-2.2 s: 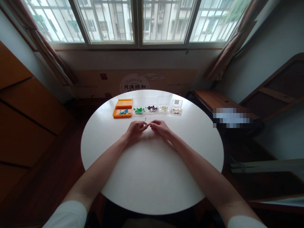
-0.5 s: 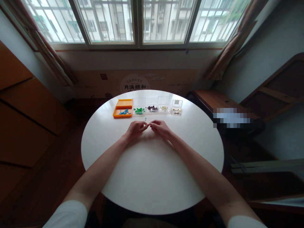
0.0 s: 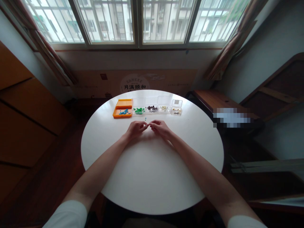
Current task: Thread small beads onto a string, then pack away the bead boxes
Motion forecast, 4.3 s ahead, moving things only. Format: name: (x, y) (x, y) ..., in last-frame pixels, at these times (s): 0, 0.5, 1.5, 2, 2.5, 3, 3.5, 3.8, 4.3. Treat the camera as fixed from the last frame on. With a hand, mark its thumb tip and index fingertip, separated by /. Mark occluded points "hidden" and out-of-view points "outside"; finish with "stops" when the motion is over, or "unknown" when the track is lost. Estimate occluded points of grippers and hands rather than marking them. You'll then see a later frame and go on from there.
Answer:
right hand: (149, 124)/(149, 125) (150, 124)/(149, 125) (150, 124)/(149, 125) (149, 124)/(149, 125) (150, 124)/(149, 125) (150, 124)/(149, 125) (150, 124)/(149, 125) (151, 122)/(150, 123) (156, 119)/(155, 118)

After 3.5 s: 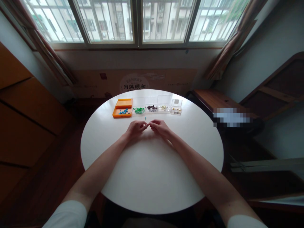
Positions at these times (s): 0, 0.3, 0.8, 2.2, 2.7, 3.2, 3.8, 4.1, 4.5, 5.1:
right hand: (149, 124)/(149, 125) (150, 122)/(150, 123) (155, 119)/(155, 118) (155, 118)/(153, 116) (154, 121)/(152, 121) (152, 120)/(152, 122) (149, 122)/(148, 124) stops

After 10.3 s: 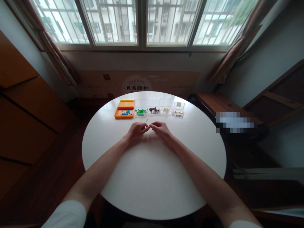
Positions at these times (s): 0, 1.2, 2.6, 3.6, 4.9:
thin clear beading string: (150, 126) (150, 126) (157, 121) (165, 117) (152, 125)
right hand: (150, 125)/(150, 126) (151, 125)/(150, 126) (166, 110)/(165, 111) (183, 106)/(182, 106) (154, 123)/(153, 124)

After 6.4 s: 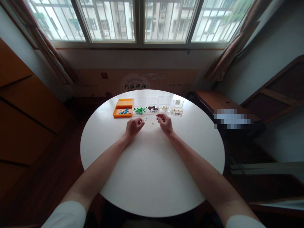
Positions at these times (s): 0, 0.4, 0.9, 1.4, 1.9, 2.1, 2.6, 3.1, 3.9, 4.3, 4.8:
thin clear beading string: (150, 120) (147, 121) (148, 123) (149, 123) (149, 123) (149, 123) (150, 124) (150, 124) (163, 114) (152, 122) (151, 125)
left hand: (143, 121)/(142, 124) (140, 120)/(141, 119) (149, 126)/(147, 126) (149, 125)/(147, 126) (148, 125)/(147, 126) (148, 125)/(147, 127) (149, 126)/(147, 127) stops
right hand: (158, 117)/(156, 116) (154, 123)/(153, 124) (150, 123)/(149, 124) (151, 123)/(149, 124) (151, 123)/(150, 124) (151, 123)/(150, 125) (150, 124)/(150, 126) (150, 122)/(150, 123) (179, 103)/(177, 104) (156, 118)/(154, 118) (154, 123)/(152, 123)

